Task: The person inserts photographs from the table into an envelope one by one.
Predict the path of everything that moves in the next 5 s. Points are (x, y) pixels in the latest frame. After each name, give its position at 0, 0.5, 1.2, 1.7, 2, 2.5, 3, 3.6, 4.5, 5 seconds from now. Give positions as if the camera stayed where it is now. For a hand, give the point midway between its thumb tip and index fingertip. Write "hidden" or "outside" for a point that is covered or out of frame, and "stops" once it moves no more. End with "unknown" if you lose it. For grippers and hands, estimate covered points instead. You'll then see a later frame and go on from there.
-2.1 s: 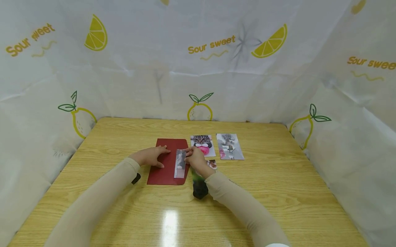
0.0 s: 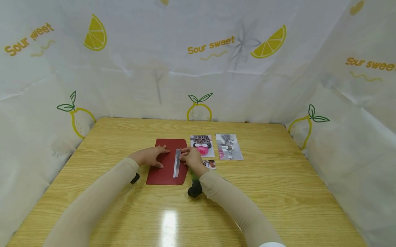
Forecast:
right hand: (184, 155) (183, 155) (182, 155) (182, 156) (183, 154) (197, 140) (219, 151) (219, 162) (217, 165) (218, 166)

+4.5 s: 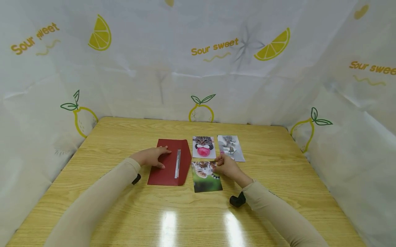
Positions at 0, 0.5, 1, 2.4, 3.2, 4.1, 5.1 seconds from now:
tiger photograph with green background: (207, 176) (207, 177) (208, 177) (200, 159) (193, 160) (190, 165) (188, 166)
right hand: (219, 166) (220, 167) (221, 167) (216, 148) (210, 151) (205, 155) (201, 156)

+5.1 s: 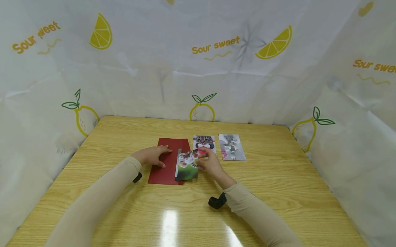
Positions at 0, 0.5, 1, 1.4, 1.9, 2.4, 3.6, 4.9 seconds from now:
right hand: (201, 156) (197, 157) (195, 157) (193, 158) (192, 159) (192, 160) (191, 160) (188, 163)

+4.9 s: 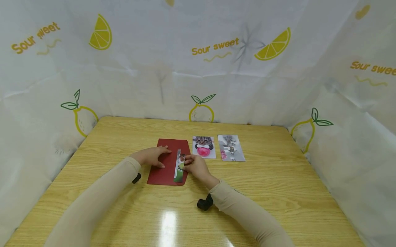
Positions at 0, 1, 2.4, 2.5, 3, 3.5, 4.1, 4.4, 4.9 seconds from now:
right hand: (187, 164) (186, 164) (183, 163) (183, 163) (184, 162) (194, 148) (238, 136) (246, 140) (246, 150)

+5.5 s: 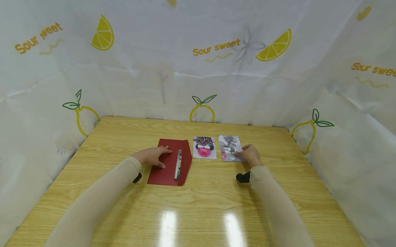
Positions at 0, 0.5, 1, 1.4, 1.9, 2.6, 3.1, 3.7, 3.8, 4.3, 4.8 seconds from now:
ink painting photograph with pink flowers: (231, 148) (230, 148) (234, 148) (238, 146) (230, 139) (207, 145) (197, 155) (192, 158) stops
right hand: (244, 152) (245, 154) (249, 150) (252, 148) (245, 144) (223, 151) (213, 159) (207, 164) stops

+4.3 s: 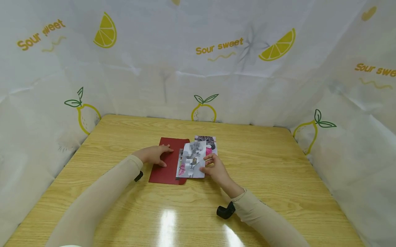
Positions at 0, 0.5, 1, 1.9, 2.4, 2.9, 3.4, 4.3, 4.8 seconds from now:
right hand: (207, 165) (206, 166) (205, 167) (204, 168) (204, 168) (204, 166) (201, 165) (198, 163) (201, 159)

